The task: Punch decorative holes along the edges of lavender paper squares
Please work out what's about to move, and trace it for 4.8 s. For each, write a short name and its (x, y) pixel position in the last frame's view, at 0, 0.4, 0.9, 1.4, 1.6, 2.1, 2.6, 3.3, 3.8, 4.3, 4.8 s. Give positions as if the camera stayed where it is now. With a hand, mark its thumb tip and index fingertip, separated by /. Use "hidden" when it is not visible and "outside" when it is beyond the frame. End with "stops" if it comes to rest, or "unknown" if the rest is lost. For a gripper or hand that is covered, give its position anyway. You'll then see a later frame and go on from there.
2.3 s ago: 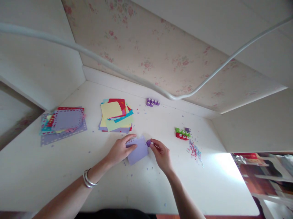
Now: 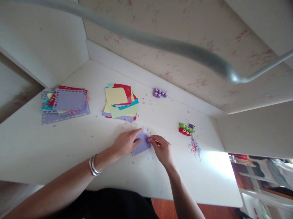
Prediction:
small purple craft punch: (148, 140) (148, 139) (148, 140) (148, 140) (147, 140) (148, 140) (155, 142) (164, 144) (164, 144) (169, 135) (195, 124)
left hand: (140, 139)/(144, 130) (140, 140)/(144, 131) (140, 139)/(144, 131) (139, 139)/(143, 131) (139, 139)/(143, 131) (140, 139)/(144, 131) (140, 139)/(144, 130) (141, 133)/(139, 125) (141, 133)/(140, 127) stops
right hand: (152, 139)/(149, 139) (152, 138)/(149, 138) (152, 139)/(149, 139) (151, 137)/(149, 136) (150, 138)/(147, 136) (150, 138)/(146, 134) (158, 140)/(154, 137) (156, 143)/(154, 137) (162, 146)/(161, 137) (170, 137)/(167, 135) (196, 124)/(194, 123)

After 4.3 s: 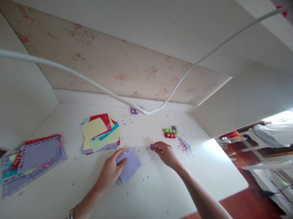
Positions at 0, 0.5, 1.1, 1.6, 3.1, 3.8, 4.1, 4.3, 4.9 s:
lavender paper square: (129, 165) (129, 166) (130, 166) (128, 167) (128, 158) (128, 159) (128, 162) (129, 162) (130, 160)
small purple craft punch: (152, 147) (173, 126) (171, 127) stops
small purple craft punch: (136, 112) (136, 112) (136, 112) (136, 113) (140, 151) (137, 156) (136, 158) stops
left hand: (126, 158)/(126, 150) (126, 158)/(126, 151) (125, 158)/(126, 151) (125, 158)/(125, 151) (125, 158)/(127, 154) (126, 160)/(128, 154) (127, 162)/(130, 155) (128, 164)/(130, 155) (131, 168)/(132, 158)
right hand: (155, 148)/(152, 148) (175, 126)/(173, 125) (163, 121)/(160, 120) (137, 115)/(134, 112) (141, 155)/(140, 150) (139, 158)/(137, 154) (138, 160)/(135, 156) (140, 157)/(137, 154) (138, 154)/(137, 156)

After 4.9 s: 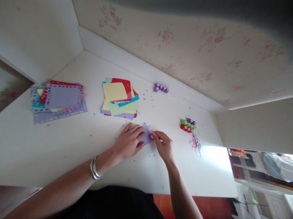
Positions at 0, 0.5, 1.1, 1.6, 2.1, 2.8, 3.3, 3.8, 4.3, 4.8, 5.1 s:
small purple craft punch: (151, 136) (150, 136) (150, 135) (156, 135) (160, 134) (191, 118) (188, 119) stops
small purple craft punch: (156, 89) (156, 89) (156, 89) (156, 89) (156, 89) (156, 89) (156, 89) (156, 89) (158, 113) (154, 130) (153, 130)
left hand: (144, 142)/(147, 135) (145, 143)/(147, 135) (145, 142)/(147, 135) (145, 143)/(147, 135) (144, 142)/(148, 136) (143, 142)/(148, 136) (144, 142)/(149, 136) (141, 136)/(141, 125) (138, 131)/(139, 127) (142, 132)/(144, 124) (141, 132)/(143, 123)
right hand: (155, 133)/(151, 134) (153, 133)/(151, 134) (152, 133)/(149, 132) (161, 132)/(157, 132) (161, 134)/(159, 132) (193, 119)/(190, 118) (191, 115)/(189, 112) (157, 91)/(155, 86) (160, 115)/(159, 112) (157, 134)/(156, 129) (156, 134)/(155, 129)

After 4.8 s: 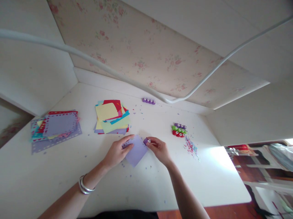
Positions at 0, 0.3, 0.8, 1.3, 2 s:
small purple craft punch: (146, 141) (146, 141) (145, 142) (145, 144) (145, 148)
right hand: (147, 143)/(146, 139) (147, 144)/(146, 139) (146, 145)/(145, 140) (145, 147)/(145, 143) (145, 150)/(145, 146)

